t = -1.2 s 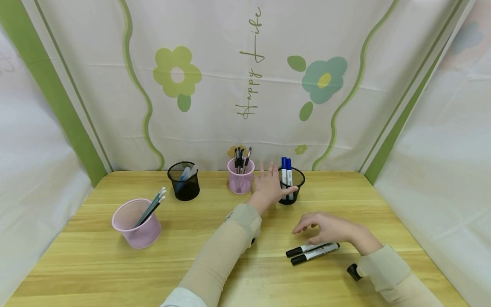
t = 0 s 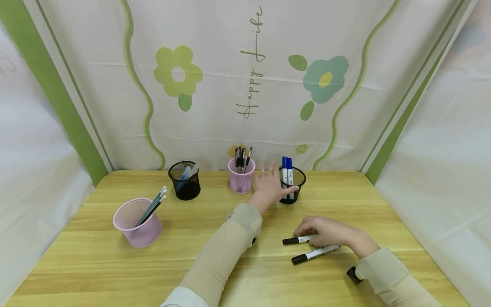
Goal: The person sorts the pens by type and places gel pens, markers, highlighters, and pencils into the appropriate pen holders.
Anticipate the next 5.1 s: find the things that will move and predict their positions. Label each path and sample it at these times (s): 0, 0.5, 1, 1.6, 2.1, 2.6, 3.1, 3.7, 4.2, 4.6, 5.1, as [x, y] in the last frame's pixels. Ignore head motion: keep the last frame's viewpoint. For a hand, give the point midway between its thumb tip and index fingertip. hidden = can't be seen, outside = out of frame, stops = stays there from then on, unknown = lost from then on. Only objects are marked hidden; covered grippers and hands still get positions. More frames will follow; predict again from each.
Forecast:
white marker with black cap: [305, 239] [305, 237] [304, 233] [308, 221] [309, 211] [306, 200] [306, 186] [305, 168] [308, 158] [305, 160] [301, 165]
right hand: [302, 242] [303, 239] [305, 235] [310, 223] [313, 213] [310, 201] [310, 188] [308, 169] [311, 156] [308, 159] [306, 162]

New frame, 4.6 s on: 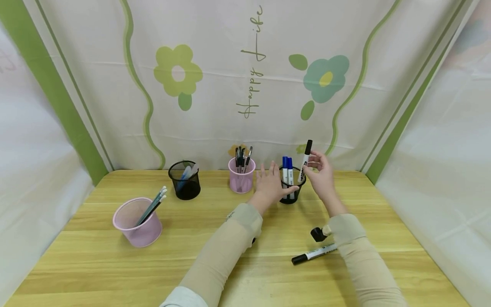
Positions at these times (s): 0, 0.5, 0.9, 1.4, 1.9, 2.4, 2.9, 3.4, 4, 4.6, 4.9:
white marker with black cap: [305, 160] [301, 165] [292, 177] stops
right hand: [308, 158] [306, 162] [306, 163] [305, 164] [303, 171] [302, 182] [300, 197] [302, 227] [311, 255] stops

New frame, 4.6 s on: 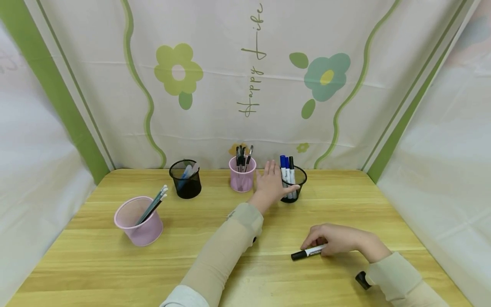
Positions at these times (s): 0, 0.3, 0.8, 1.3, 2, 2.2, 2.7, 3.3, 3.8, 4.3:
white marker with black cap: [315, 250] [315, 247] [314, 234] [314, 221] [312, 203] [311, 198] [307, 183] [309, 159] [306, 159] [303, 164]
right hand: [313, 254] [314, 252] [314, 237] [316, 222] [315, 205] [313, 199] [309, 184] [310, 156] [309, 157] [305, 161]

